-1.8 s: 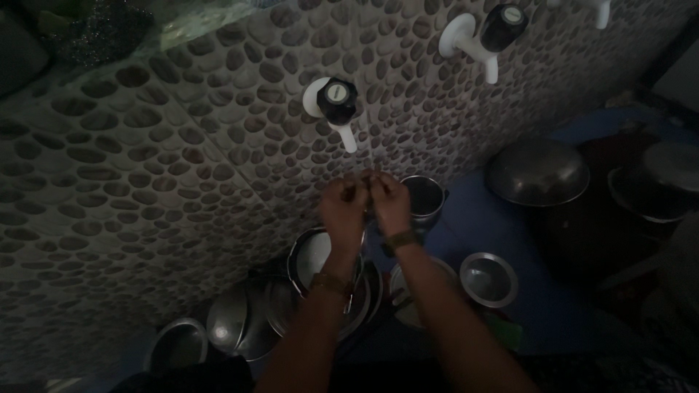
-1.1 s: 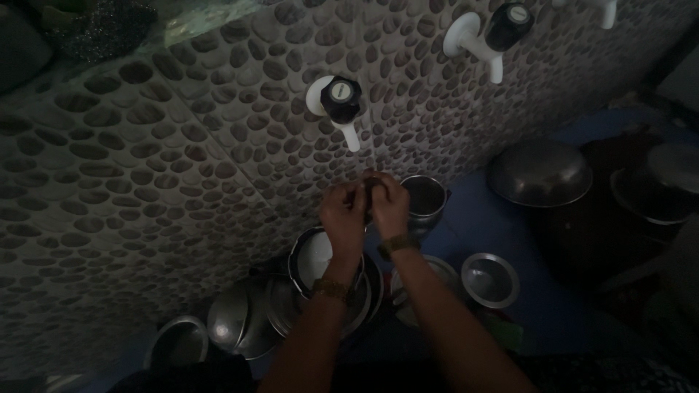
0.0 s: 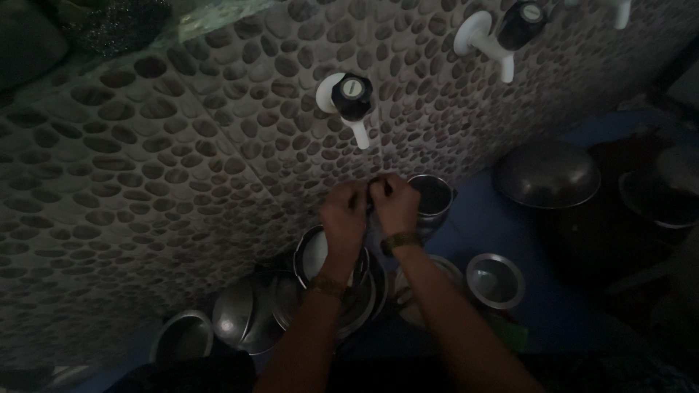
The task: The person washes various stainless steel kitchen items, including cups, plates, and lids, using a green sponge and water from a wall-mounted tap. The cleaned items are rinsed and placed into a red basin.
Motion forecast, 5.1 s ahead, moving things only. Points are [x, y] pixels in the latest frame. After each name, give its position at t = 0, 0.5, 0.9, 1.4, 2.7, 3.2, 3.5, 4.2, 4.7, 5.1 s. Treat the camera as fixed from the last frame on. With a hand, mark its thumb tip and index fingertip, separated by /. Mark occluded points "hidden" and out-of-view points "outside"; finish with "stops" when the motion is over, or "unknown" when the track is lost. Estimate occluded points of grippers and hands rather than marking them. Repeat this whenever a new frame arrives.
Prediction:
bunch of steel serving spoons: [368, 218] [369, 222] [373, 220] [373, 220] [370, 194] [373, 196] [367, 195] [368, 198] [371, 194] [369, 185]
left hand: [362, 191]/[360, 183] [353, 181]/[351, 178] [365, 174]/[359, 173] [364, 175]/[358, 168] [347, 170]/[357, 168] [358, 167]/[365, 168] [350, 170]/[358, 176] [357, 170]/[361, 175] [353, 163]/[358, 165] [353, 151]/[362, 156]
right hand: [379, 183]/[380, 181] [378, 182]/[375, 173] [379, 185]/[376, 174] [380, 186]/[377, 173] [386, 197]/[385, 173] [371, 205]/[369, 205] [382, 184]/[377, 182] [387, 178]/[382, 179] [388, 176]/[384, 176] [380, 188]/[374, 180]

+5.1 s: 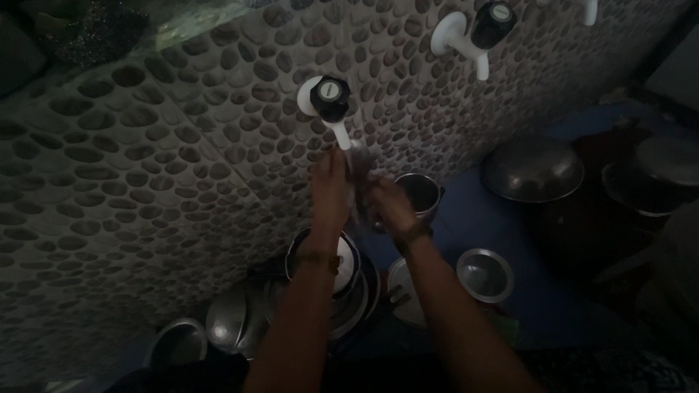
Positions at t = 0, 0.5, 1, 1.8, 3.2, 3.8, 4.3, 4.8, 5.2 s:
bunch of steel serving spoons: [358, 186] [362, 169] [364, 161] outside hidden hidden hidden hidden hidden
small rimmed steel pot: [485, 275] [485, 275] [485, 275] [485, 275] [388, 238] [373, 219] [390, 207] [385, 209] [378, 211]
left hand: [340, 153]/[349, 158] [358, 167]/[359, 173] [368, 156]/[367, 157] outside [355, 212]/[354, 214] [351, 191]/[355, 196] [353, 188]/[357, 191] [349, 183]/[360, 198] [342, 181]/[351, 188]
right hand: [369, 188]/[363, 181] [364, 196]/[362, 190] [367, 215]/[361, 209] outside [410, 213]/[406, 219] [363, 203]/[365, 195] [360, 193]/[368, 189] [363, 200]/[366, 187] [355, 205]/[358, 192]

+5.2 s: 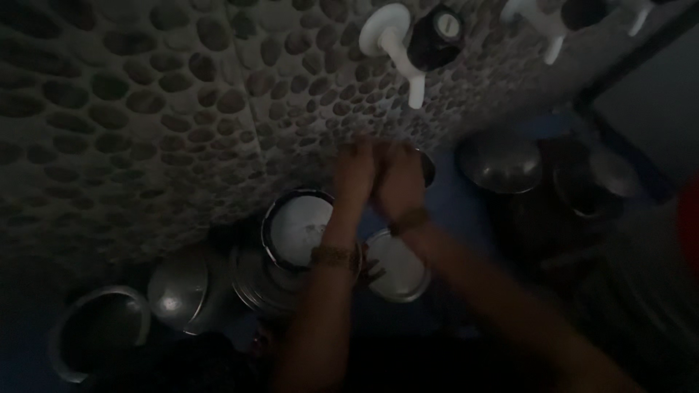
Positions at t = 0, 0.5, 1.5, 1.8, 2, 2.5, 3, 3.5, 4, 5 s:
small rimmed steel pot: [378, 177] [374, 166] [373, 173] [383, 161] [378, 161] [379, 168] [384, 169] [374, 164] [411, 172] outside
left hand: [369, 135]/[369, 146] [333, 138]/[349, 140] [334, 155]/[363, 148] [348, 160]/[370, 153] [337, 159]/[361, 156] [330, 150]/[360, 150] [339, 154]/[368, 154] [355, 151]/[352, 147] [421, 184]/[397, 147] outside
right hand: [375, 166]/[380, 151] [403, 157]/[394, 157] [370, 204]/[373, 190] [364, 190]/[372, 191] [374, 205]/[380, 196] [380, 198]/[374, 184] [381, 204]/[374, 189] [389, 182]/[396, 170] [436, 48]/outside [682, 230]/outside

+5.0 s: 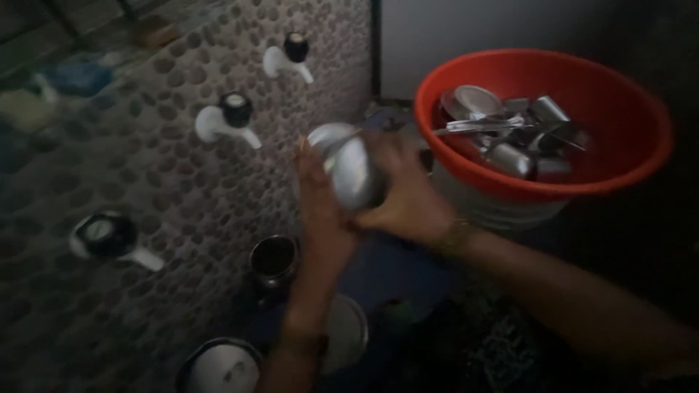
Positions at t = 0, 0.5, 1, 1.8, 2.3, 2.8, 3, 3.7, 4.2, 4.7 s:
small rimmed steel pot: [345, 167] [539, 102] hidden hidden hidden hidden hidden hidden hidden hidden
black-rimmed pan with pale interior: [223, 371] [223, 371] [223, 371] [223, 387] [247, 370] [336, 317] [336, 312] [316, 293] stops
small red-rimmed strainer: hidden hidden hidden hidden hidden [288, 361] [288, 361] [288, 361] [306, 355] [292, 340]
left hand: [368, 197]/[314, 143] [399, 232]/[388, 183] [182, 377]/[164, 382] outside outside outside outside/[264, 389] [264, 385]/[256, 372] [249, 389]/[242, 376] [306, 351]/[297, 334]
right hand: [354, 221]/[364, 134] [500, 128]/[567, 76] [360, 191]/[359, 148] [248, 366]/[265, 348] [287, 352]/[295, 349] [366, 305]/[370, 322] [370, 305]/[374, 319] [310, 325]/[315, 326] [307, 360]/[311, 356] [308, 344]/[308, 335]

